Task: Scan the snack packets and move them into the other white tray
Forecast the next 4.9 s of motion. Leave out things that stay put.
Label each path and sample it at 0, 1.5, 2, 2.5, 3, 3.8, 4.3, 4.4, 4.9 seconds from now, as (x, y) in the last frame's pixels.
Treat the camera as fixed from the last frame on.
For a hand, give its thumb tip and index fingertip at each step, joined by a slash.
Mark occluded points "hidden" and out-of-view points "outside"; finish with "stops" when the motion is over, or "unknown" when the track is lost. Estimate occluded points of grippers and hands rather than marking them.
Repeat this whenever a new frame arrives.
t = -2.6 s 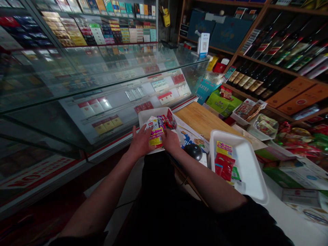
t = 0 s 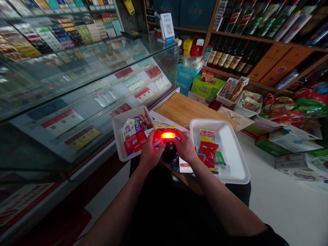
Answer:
yellow and pink snack packet: (166, 133) (210, 131) (211, 132) (209, 134) (205, 134) (199, 133) stops
left hand: (163, 144)/(155, 130) (210, 143)/(205, 128) (212, 138)/(211, 129) (215, 140)/(212, 133) (217, 148)/(218, 141) (217, 156)/(221, 151) (200, 157)/(203, 154) (190, 155)/(194, 154) (151, 155)/(152, 152)

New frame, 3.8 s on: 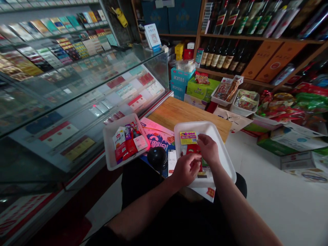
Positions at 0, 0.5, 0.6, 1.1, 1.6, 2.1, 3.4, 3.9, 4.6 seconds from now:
white and red snack packet: (119, 140) (119, 140) (119, 140) (119, 140) (119, 140) (120, 144) (129, 158) (130, 141) (151, 125)
left hand: (199, 164)/(203, 158) (178, 166)/(182, 163) (168, 165)/(172, 163) (131, 165)/(134, 162) (117, 175)/(119, 171) (114, 177)/(116, 173) (113, 169)/(112, 165) (114, 159)/(113, 151) (135, 143)/(137, 142)
right hand: (198, 140)/(198, 136) (179, 142)/(178, 137) (171, 143)/(169, 138) (135, 156)/(132, 150) (125, 156)/(125, 153) (124, 151)/(125, 150) (132, 170)/(132, 165) (138, 153)/(139, 151) (163, 138)/(157, 136)

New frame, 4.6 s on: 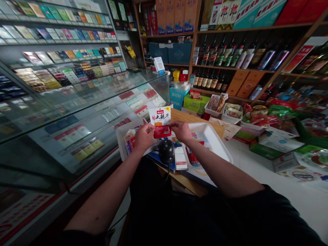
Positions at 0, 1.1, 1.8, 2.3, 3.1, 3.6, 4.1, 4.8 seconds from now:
white and red snack packet: (161, 122) (160, 129) (160, 128) (161, 129) (167, 129) stops
left hand: (153, 129)/(154, 130) (153, 135)/(149, 127) (153, 134)/(150, 131) (154, 135)/(151, 132) (157, 130)/(155, 125) stops
right hand: (173, 128)/(168, 126) (171, 135)/(167, 132) (171, 135)/(167, 132) (172, 134)/(168, 133) stops

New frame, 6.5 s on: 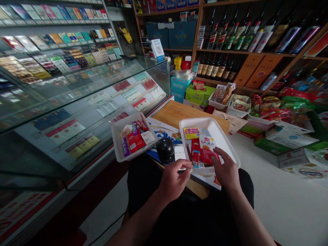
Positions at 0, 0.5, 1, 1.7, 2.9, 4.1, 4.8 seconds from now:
red snack packet: (136, 142) (136, 142) (131, 143) (132, 143) (152, 122) (163, 125) (164, 126)
left hand: (190, 169)/(193, 167) (131, 146)/(130, 144) unknown
right hand: (213, 156)/(213, 150) (182, 138)/(180, 132) (129, 141)/(132, 137) (129, 141)/(132, 145) (157, 123)/(157, 119) (171, 133)/(170, 129) (175, 133)/(175, 128)

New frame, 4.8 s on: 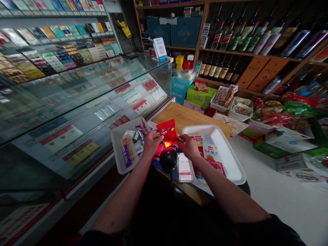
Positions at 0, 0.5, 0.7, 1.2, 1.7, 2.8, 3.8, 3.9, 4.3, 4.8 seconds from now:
red snack packet: (167, 133) (189, 132) (204, 138) (211, 149) stops
long purple candy stick pack: (126, 156) (126, 156) (126, 156) (126, 156) (126, 156) (126, 156) (127, 162) (127, 161) (129, 153) (135, 151)
left hand: (164, 136)/(160, 131) (185, 136)/(181, 131) (203, 144)/(198, 136) (219, 158)/(214, 148) (170, 153)/(167, 148) (120, 172)/(120, 167) (123, 172)/(121, 166) (123, 171)/(122, 166) (123, 166)/(117, 161) (125, 161)/(123, 157)
right hand: (180, 143)/(179, 138) (199, 146)/(199, 141) (216, 152)/(216, 149) (228, 160)/(228, 156) (208, 154)/(207, 151) (125, 156)/(124, 153) (122, 154)/(120, 150) (122, 152)/(121, 149) (127, 146)/(126, 144) (141, 143)/(139, 141)

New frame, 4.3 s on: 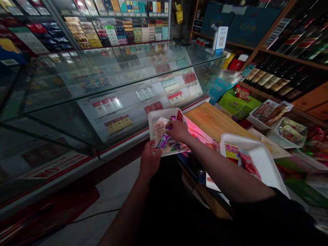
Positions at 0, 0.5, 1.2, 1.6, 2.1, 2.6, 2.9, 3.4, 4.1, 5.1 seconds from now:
long purple candy stick pack: (164, 139) (171, 139) (184, 139) (192, 142) (195, 143) (211, 144) (229, 158) (251, 183) (251, 195) (251, 195)
left hand: (161, 149)/(155, 142) (166, 145)/(162, 140) (175, 141)/(171, 135) (182, 141)/(179, 136) (185, 141)/(183, 136) (202, 142)/(201, 136) (222, 151)/(223, 146) (240, 176)/(247, 174) (249, 188)/(252, 187) (175, 153)/(172, 148)
right hand: (168, 132)/(166, 129) (183, 133)/(181, 130) (203, 137)/(200, 131) (212, 140)/(208, 135) (216, 144)/(212, 138) (233, 148)/(230, 142) (252, 166)/(248, 160) (281, 192)/(275, 185) (284, 198)/(277, 191) (199, 157)/(195, 152)

